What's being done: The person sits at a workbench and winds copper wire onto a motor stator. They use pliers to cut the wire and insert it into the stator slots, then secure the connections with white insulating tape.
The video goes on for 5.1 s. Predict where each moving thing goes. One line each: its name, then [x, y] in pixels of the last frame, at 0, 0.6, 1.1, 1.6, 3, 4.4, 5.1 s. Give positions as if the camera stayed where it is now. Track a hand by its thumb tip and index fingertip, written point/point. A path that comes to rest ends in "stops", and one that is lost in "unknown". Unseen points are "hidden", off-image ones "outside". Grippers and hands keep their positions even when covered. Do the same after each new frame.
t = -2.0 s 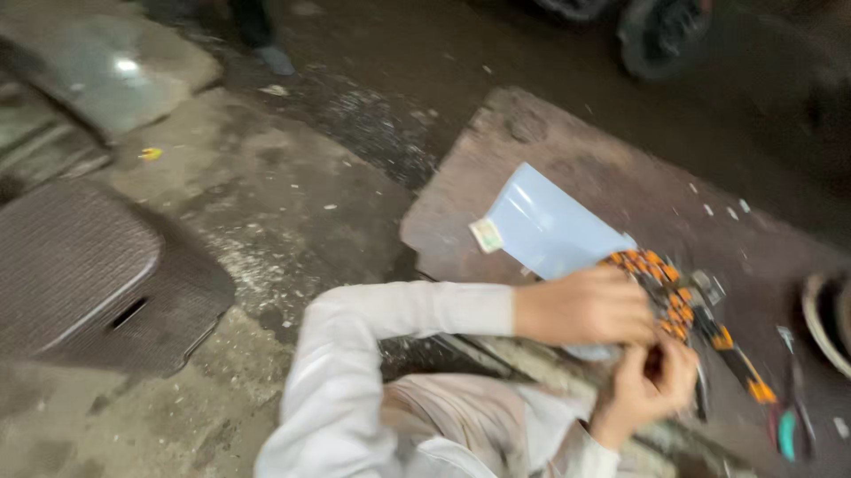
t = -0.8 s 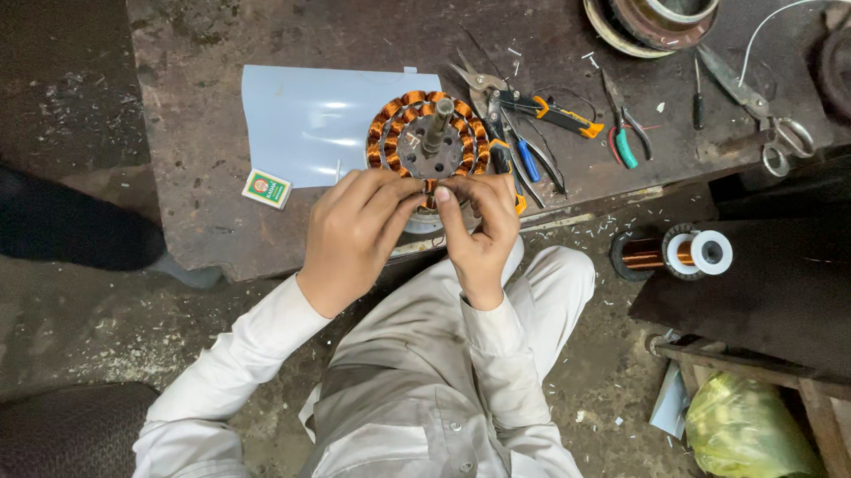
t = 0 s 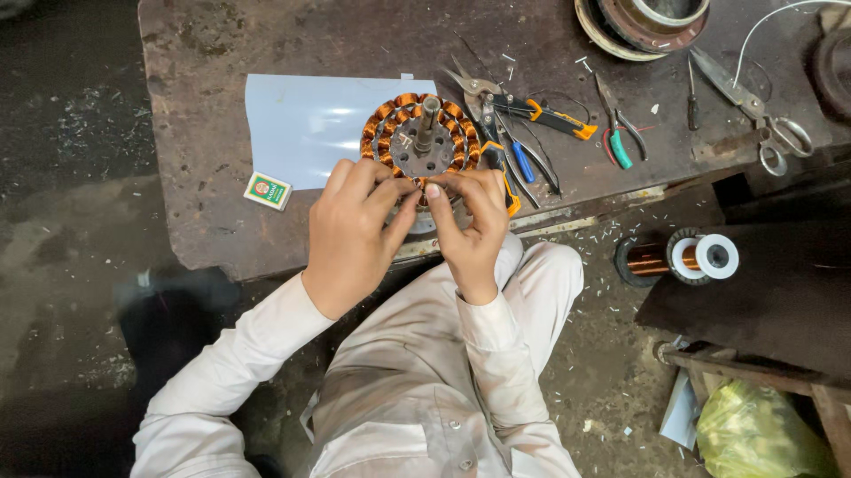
left hand: [417, 206]/[410, 190] [429, 187]/[433, 169] [416, 219]/[411, 197] [423, 187]/[415, 174] [419, 203]/[415, 188] [414, 205]/[409, 192] [414, 188]/[410, 174]

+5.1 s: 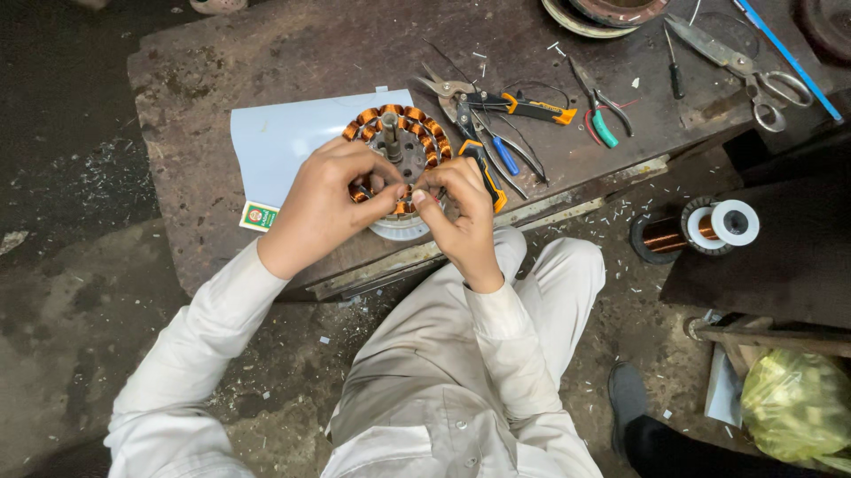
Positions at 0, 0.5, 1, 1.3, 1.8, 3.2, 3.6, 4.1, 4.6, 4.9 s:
large metal scissors: [741, 68] [741, 68] [741, 68] [741, 68] [758, 66] [531, 307] [432, 301] [427, 295] stops
left hand: [399, 192]/[393, 179] [403, 207]/[396, 185] [406, 199]/[389, 198] [403, 195]/[393, 190] [399, 203]/[388, 197] [397, 200]/[391, 192] stops
right hand: [418, 195]/[422, 189] [417, 194]/[422, 187] [414, 197]/[421, 188] [434, 222]/[446, 191] [777, 104]/[799, 66] [518, 327]/[522, 307] [431, 353]/[438, 348] [421, 348]/[435, 349] [414, 346]/[442, 352] [423, 346]/[428, 344]

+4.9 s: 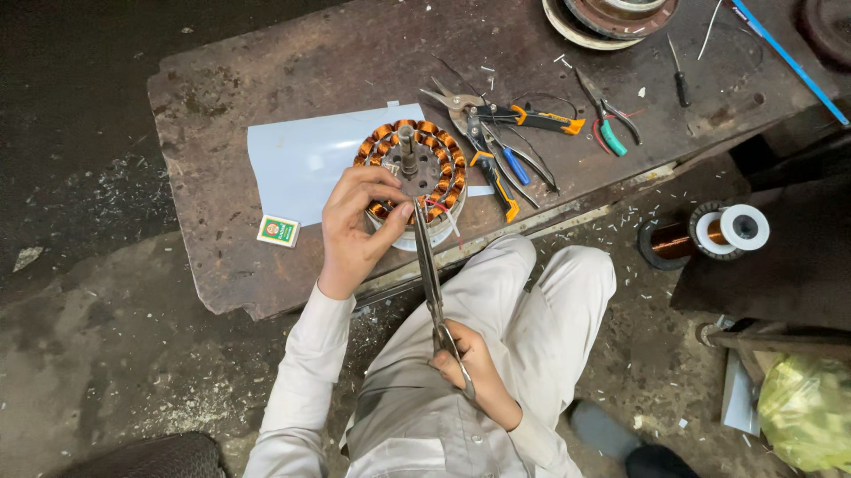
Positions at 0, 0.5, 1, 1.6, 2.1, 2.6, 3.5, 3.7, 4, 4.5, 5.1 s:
large metal scissors: [435, 305] [431, 307] [428, 307] [580, 203] [602, 130] stops
red lead wire: [437, 206] [437, 206] [437, 206] [437, 206] [437, 206] [497, 234] [456, 201] [450, 204] [453, 203] [505, 206] [491, 200]
white insulating sleeve: [453, 223] [453, 223] [453, 223] [453, 223] [453, 223] [474, 214] [491, 199] [476, 202] [480, 195] [471, 202] [452, 200]
left hand: [409, 209]/[402, 198] [406, 210]/[402, 199] [405, 209]/[400, 198] [391, 199]/[386, 185] [426, 203]/[416, 191] [431, 200]/[417, 190] [429, 204]/[437, 189] [433, 201]/[437, 191] [437, 202]/[438, 190] [439, 204]/[438, 191] [435, 209]/[432, 194]
right hand: [437, 356]/[441, 354] [440, 356]/[432, 357] [431, 356]/[434, 365] [547, 241]/[573, 246] [588, 161]/[619, 147] [463, 220]/[466, 212] [490, 205]/[493, 188] [477, 206]/[483, 190] [479, 200]/[481, 184] [469, 204]/[481, 190] [472, 193]/[494, 191]

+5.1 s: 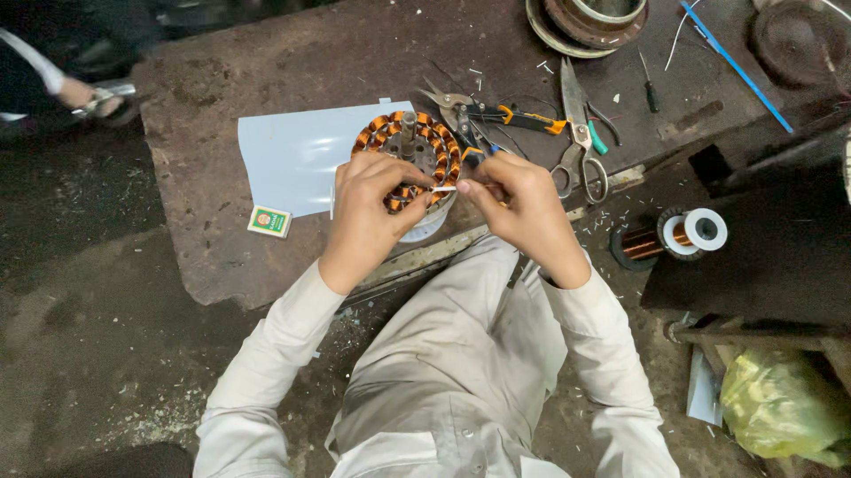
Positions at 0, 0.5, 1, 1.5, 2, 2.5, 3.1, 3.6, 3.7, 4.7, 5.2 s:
copper-wound motor stator: [407, 165] [407, 165] [407, 165] [408, 166] [408, 165] [408, 164] [408, 175] [415, 188] [417, 189] [428, 198] [425, 196]
blue-handled screwdriver: [499, 147] [499, 147] [499, 147] [499, 147] [499, 147] [499, 147] [499, 147] [506, 179] [507, 179] [499, 165] [515, 163]
red lead wire: [481, 189] [466, 189] [473, 189] [492, 198] [434, 233] [423, 231] [369, 239] stops
white insulating sleeve: [444, 189] [445, 192] [440, 192] [442, 190] [426, 196] [426, 196] [426, 196] [400, 235] [395, 237] [401, 258] [400, 258]
left hand: [426, 200]/[423, 185] [427, 202]/[424, 193] [423, 199]/[421, 190] [422, 229]/[413, 182] [409, 230]/[408, 187] [402, 198]/[405, 182] [393, 228]/[398, 212] [424, 264]/[424, 252] [424, 267]/[422, 252] [429, 266]/[429, 260] [429, 268]/[425, 258]
right hand: [461, 185]/[482, 183] [459, 184]/[486, 189] [456, 188]/[474, 185] [523, 229]/[524, 216] [450, 250]/[456, 245] [445, 255]/[448, 243] [505, 246]/[502, 240] [524, 178]/[533, 170] [525, 180]/[535, 170] [522, 182]/[527, 174] [538, 181]/[547, 181]

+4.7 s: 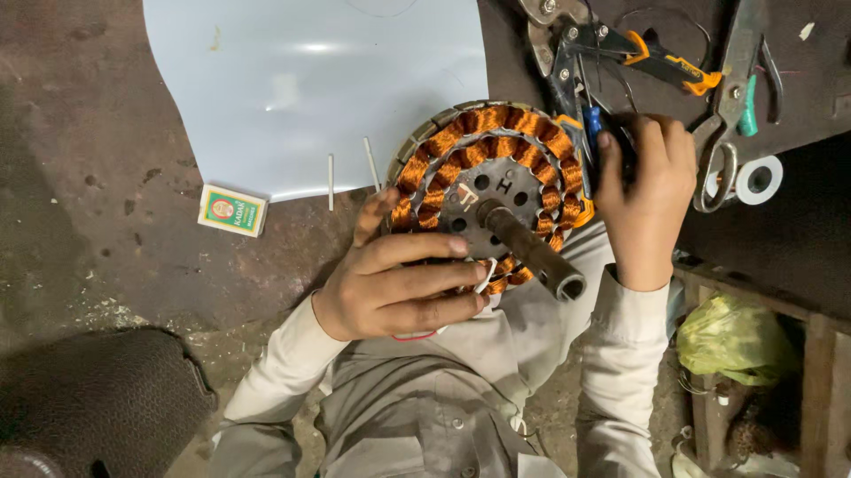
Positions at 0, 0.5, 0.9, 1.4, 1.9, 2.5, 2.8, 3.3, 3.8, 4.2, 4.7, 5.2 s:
copper-wound motor stator: [488, 199] [484, 195] [473, 181] [471, 179] [471, 175] [471, 170] [469, 165] [484, 195] [487, 195] [483, 191] [480, 184] [477, 159]
blue-handled screwdriver: [594, 125] [623, 130] [699, 362] [636, 350] [690, 141] [641, 93] stops
red lead wire: [414, 337] [414, 337] [414, 337] [414, 337] [414, 337] [548, 476] [678, 279] [476, 342] [528, 358] [516, 356] [496, 346] [504, 319]
white insulating sleeve: [445, 324] [444, 322] [441, 316] [442, 314] [486, 312] [517, 328] [522, 305] [516, 325] [508, 352] stops
left hand: [471, 294]/[479, 304] [471, 298]/[474, 301] [469, 299]/[464, 285] [468, 286]/[461, 275] [469, 310]/[477, 303] [476, 278]/[481, 255] [485, 272]/[485, 250] [500, 326]/[509, 281] [491, 261]/[495, 226] [476, 242]/[482, 215] [479, 227]/[492, 204] [463, 198]/[474, 189]
right hand: [612, 144]/[624, 133] [637, 149]/[652, 154] [757, 368]/[776, 341] [666, 351]/[666, 350] [701, 143]/[713, 149] [510, 356]/[526, 341] [634, 243]/[596, 209] [487, 301]/[498, 292] [535, 290]/[548, 295] [527, 292]/[540, 298] [501, 279]/[513, 268] [507, 248]/[521, 238]

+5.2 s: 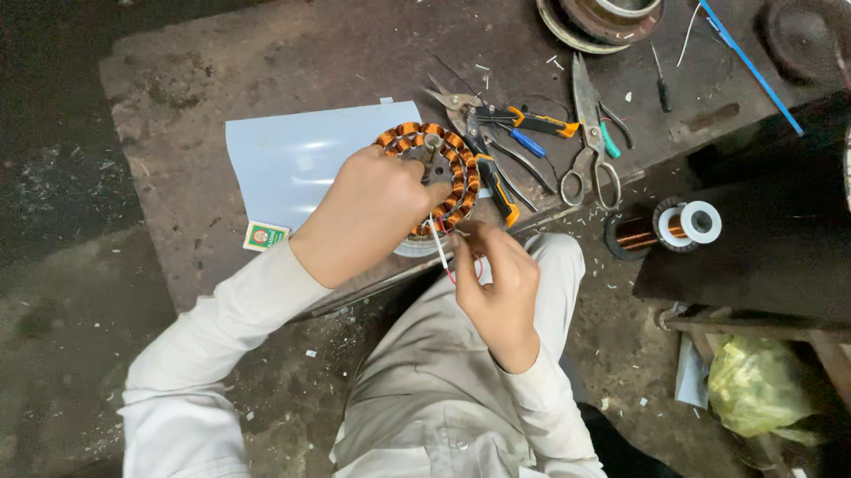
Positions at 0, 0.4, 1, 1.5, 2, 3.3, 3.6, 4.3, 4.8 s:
red lead wire: [459, 276] [449, 276] [454, 223] [438, 176] [454, 167] [452, 162] [454, 149] [453, 129] [466, 112]
white insulating sleeve: [437, 246] [437, 246] [437, 246] [426, 236] [398, 218] hidden hidden [417, 199] hidden
left hand: [419, 205]/[425, 200] [412, 195]/[409, 192] [412, 221]/[426, 189] [412, 233]/[410, 221] [402, 229]/[389, 215] [389, 220]/[381, 210] [396, 218]/[386, 208] [405, 207]/[397, 193] [398, 183]/[410, 178]
right hand: [456, 238]/[463, 227] [449, 233]/[456, 223] [438, 176]/[451, 171] [446, 162]/[456, 168] [479, 145]/[474, 155] [463, 142]/[470, 152] [471, 123]/[477, 130] [467, 100]/[479, 113] [436, 121]/[438, 107]

